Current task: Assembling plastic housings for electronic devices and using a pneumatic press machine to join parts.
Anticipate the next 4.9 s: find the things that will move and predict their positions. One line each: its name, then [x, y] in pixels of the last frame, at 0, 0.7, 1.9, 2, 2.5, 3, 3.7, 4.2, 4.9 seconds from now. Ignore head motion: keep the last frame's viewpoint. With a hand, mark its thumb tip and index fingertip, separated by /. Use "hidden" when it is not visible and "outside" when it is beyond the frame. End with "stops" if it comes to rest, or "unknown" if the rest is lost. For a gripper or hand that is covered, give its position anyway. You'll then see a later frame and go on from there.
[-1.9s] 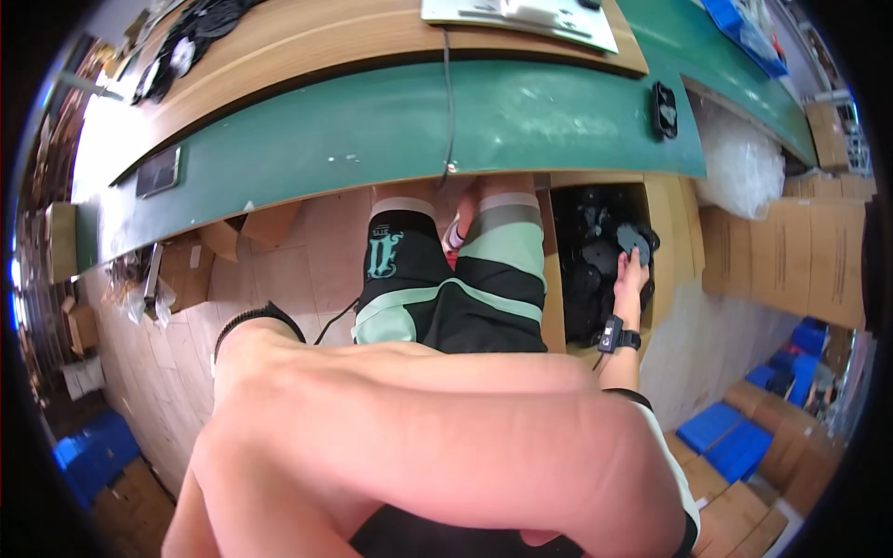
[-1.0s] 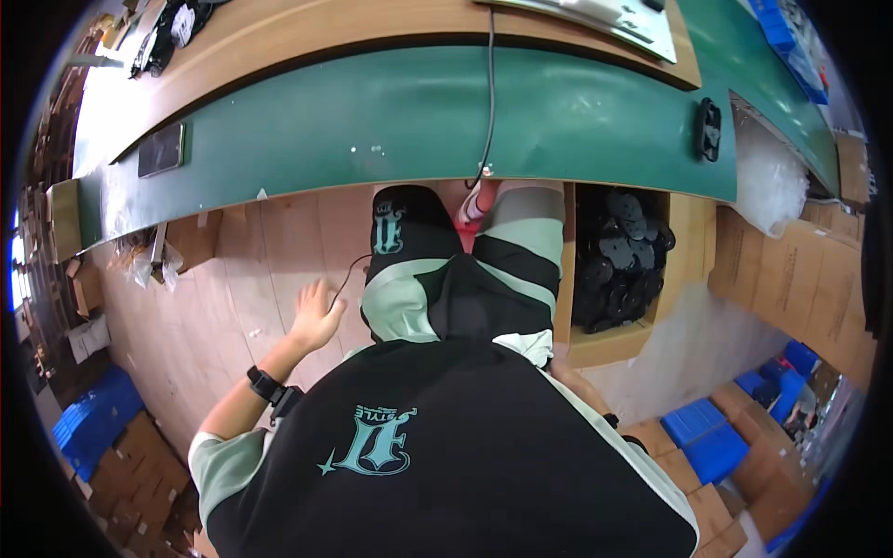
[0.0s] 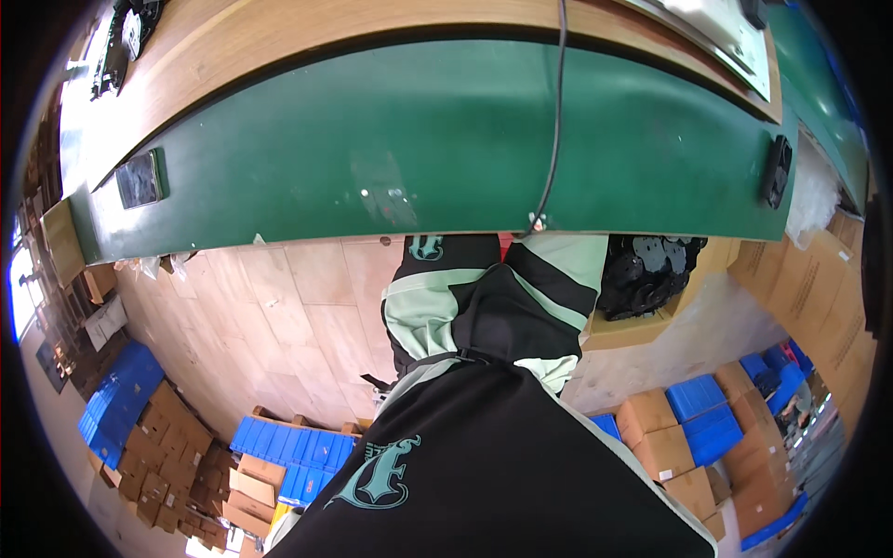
pile of black plastic plates: [123, 39] [123, 39] outside outside outside outside stops
black plastic housing plate: hidden hidden hidden hidden [203, 5] [138, 29] [535, 294] [715, 13] [699, 10]
black plastic housing plate: hidden hidden [186, 38] [213, 27] [252, 11] stops
left hand: [341, 486]/[330, 476] [119, 227]/[103, 214] outside outside [217, 23]/[188, 18] [99, 45]/[105, 51] [426, 266]/[457, 247] [314, 65]/[282, 13] [296, 64]/[263, 27]
right hand: [580, 418]/[574, 424] [695, 262]/[685, 256] [635, 211]/[619, 210] [626, 212]/[610, 211] [613, 233]/[593, 232] [637, 242]/[626, 237] [559, 319]/[552, 333] [709, 49]/[721, 15] [690, 53]/[694, 17]

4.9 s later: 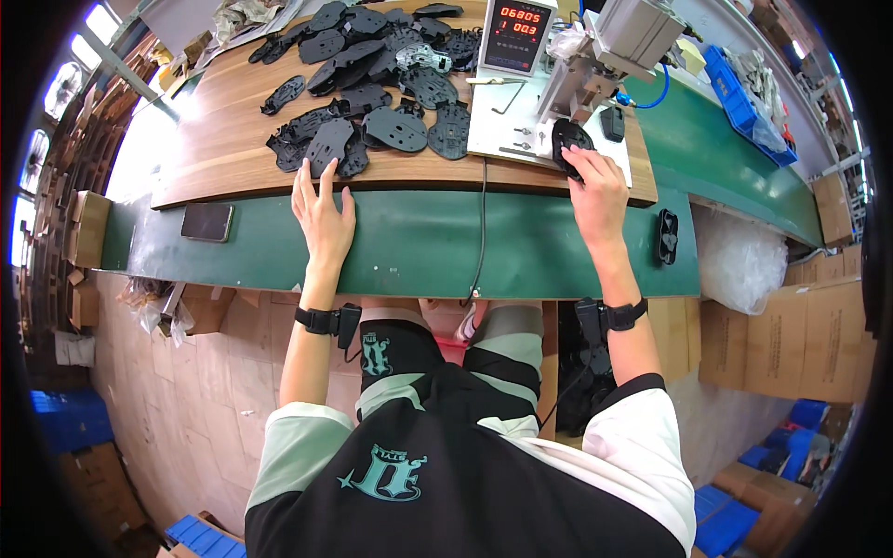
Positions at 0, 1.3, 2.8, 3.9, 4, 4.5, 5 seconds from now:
black plastic housing plate: [571, 146] [565, 144] [558, 148] [567, 140] [586, 158] [551, 254] [554, 254]
black plastic housing plate: [329, 144] [332, 150] [393, 208] [507, 159] [533, 150] [564, 140] [563, 142]
left hand: [343, 191]/[333, 159] [343, 183]/[325, 171] [376, 228]/[375, 221] [478, 207]/[510, 182] [504, 197]/[542, 175] [545, 173]/[578, 155] [548, 176]/[565, 143]
right hand: [572, 178]/[566, 152] [570, 178]/[564, 155] [559, 182]/[556, 157] [575, 167]/[571, 147] [589, 188]/[587, 163] [543, 287]/[552, 255] [568, 203]/[583, 151]

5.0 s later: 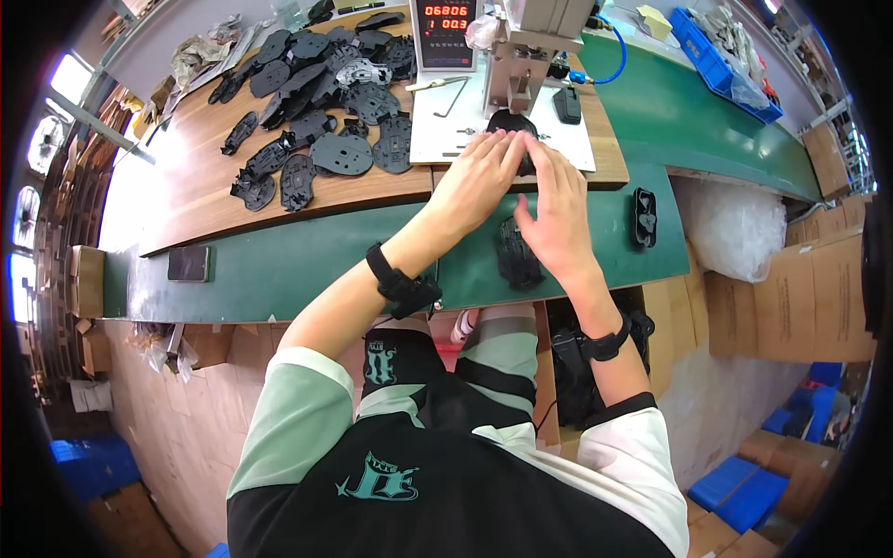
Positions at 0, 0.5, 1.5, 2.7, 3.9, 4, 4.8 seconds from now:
black plastic housing plate: [512, 134] [501, 139] [507, 142] [579, 204] hidden hidden [554, 264]
black plastic housing plate: [297, 181] [297, 181] [298, 192] [508, 142] [510, 128] [508, 125] [513, 138]
left hand: [503, 172]/[514, 135] [479, 183]/[493, 133] [298, 208]/[289, 188] [482, 182]/[519, 155] [505, 167]/[523, 122] [506, 166]/[521, 119] [345, 152]/[310, 140]
right hand: [527, 197]/[530, 140] [521, 174]/[516, 143] [519, 176]/[514, 146] [583, 224]/[586, 203] [521, 183]/[522, 147] [521, 168]/[521, 140] [523, 172]/[517, 148]

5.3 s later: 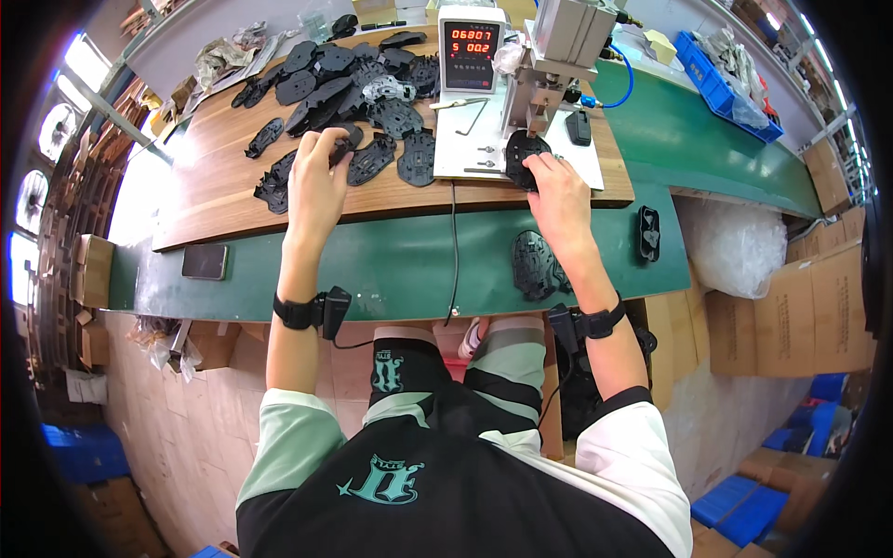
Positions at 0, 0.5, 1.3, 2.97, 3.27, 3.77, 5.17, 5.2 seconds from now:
black plastic housing plate: [526, 158] [524, 159] [525, 248] stops
black plastic housing plate: [342, 142] [422, 158] [529, 150] [524, 158] [526, 158] [526, 158] [478, 264] [478, 264]
black plastic housing plate: [371, 159] [371, 159] [371, 159] [348, 190] [357, 202] [350, 194] [528, 153] [529, 153]
left hand: [346, 155]/[341, 134] [417, 175]/[423, 147] [515, 185]/[538, 169] [374, 220]/[347, 179] [357, 232]/[357, 204] [350, 218]/[348, 185] [515, 188]/[549, 151] [516, 188]/[550, 150]
right hand: [534, 191]/[530, 168] [533, 184]/[529, 163] [519, 279]/[518, 253] [528, 191]/[522, 161] [529, 191]/[522, 162] [529, 190]/[521, 162] [543, 212]/[547, 169] [542, 207]/[545, 164]

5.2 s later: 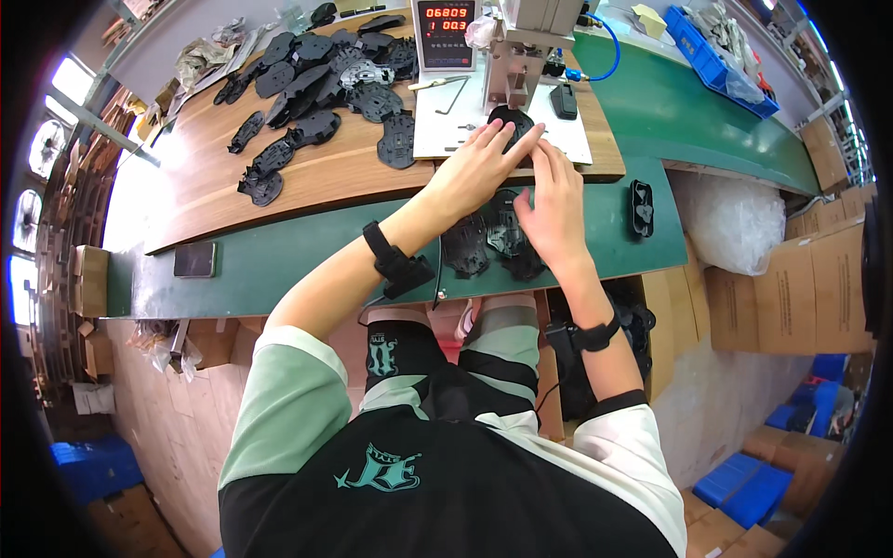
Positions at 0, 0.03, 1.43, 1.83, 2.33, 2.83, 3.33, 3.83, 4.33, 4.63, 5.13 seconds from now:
black plastic housing plate: [511, 128] [511, 129] [508, 135] [508, 134] [545, 174] [550, 222] [539, 218] hidden hidden hidden hidden
black plastic housing plate: [398, 139] [398, 139] [354, 177] [373, 176] [491, 136] [513, 127] [508, 130] [506, 125] [511, 132] stops
black plastic housing plate: [261, 187] [261, 187] [261, 187] [261, 187] [261, 187] [261, 187] [261, 187] [261, 187] [265, 185] [305, 193] [339, 176]
left hand: [500, 165]/[533, 126] [501, 165]/[534, 125] [364, 214]/[360, 185] [364, 211]/[369, 173] [476, 180]/[503, 149] [506, 163]/[527, 133] [497, 167]/[522, 133] [498, 171]/[517, 123] [270, 213]/[258, 187] [299, 218]/[305, 189] [342, 188]/[334, 184]
right hand: [529, 189]/[531, 144] [528, 185]/[529, 139] [519, 170]/[513, 142] [518, 167]/[512, 142] [555, 203]/[555, 177] [549, 255]/[552, 226] [533, 204]/[534, 171] [517, 160]/[510, 122] [519, 164]/[507, 131] stops

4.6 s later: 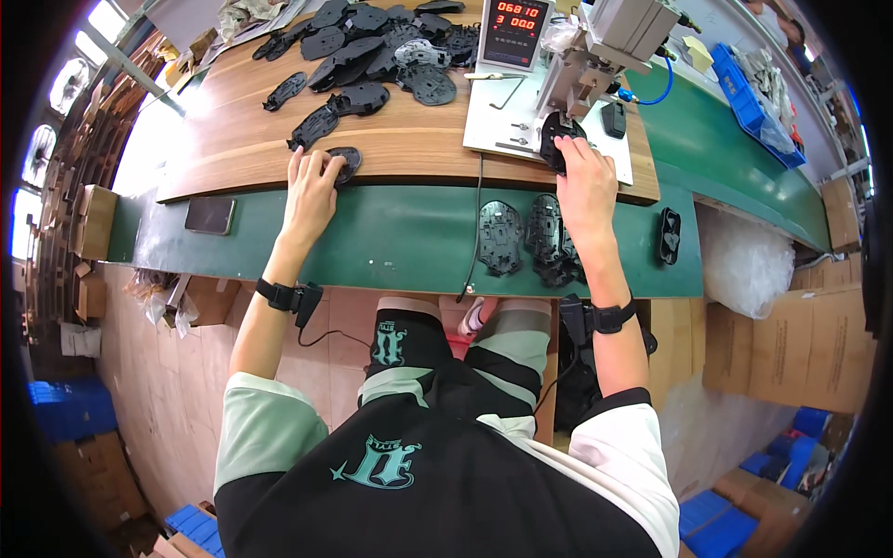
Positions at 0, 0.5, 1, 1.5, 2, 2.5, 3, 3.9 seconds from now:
black plastic housing plate: [561, 141] [559, 140] [558, 138] [515, 231] [526, 234] stops
black plastic housing plate: [340, 163] [380, 152] [389, 161] [548, 155] [563, 134] [564, 134] [564, 144] [558, 141]
black plastic housing plate: [314, 127] [314, 127] [314, 127] [314, 127] [314, 127] [314, 127] [314, 127] [356, 156]
left hand: [329, 188]/[340, 159] [380, 165]/[373, 160] [368, 181]/[385, 148] [523, 181]/[551, 164] [549, 162]/[569, 138] [551, 167]/[570, 144] [487, 178]/[514, 132] [348, 178]/[356, 155]
right hand: [560, 174]/[558, 141] [561, 167]/[556, 140] [563, 168]/[559, 142] [513, 258]/[517, 225] [526, 258]/[526, 236] [565, 196]/[575, 155] [566, 181]/[568, 151] [559, 174]/[559, 149]

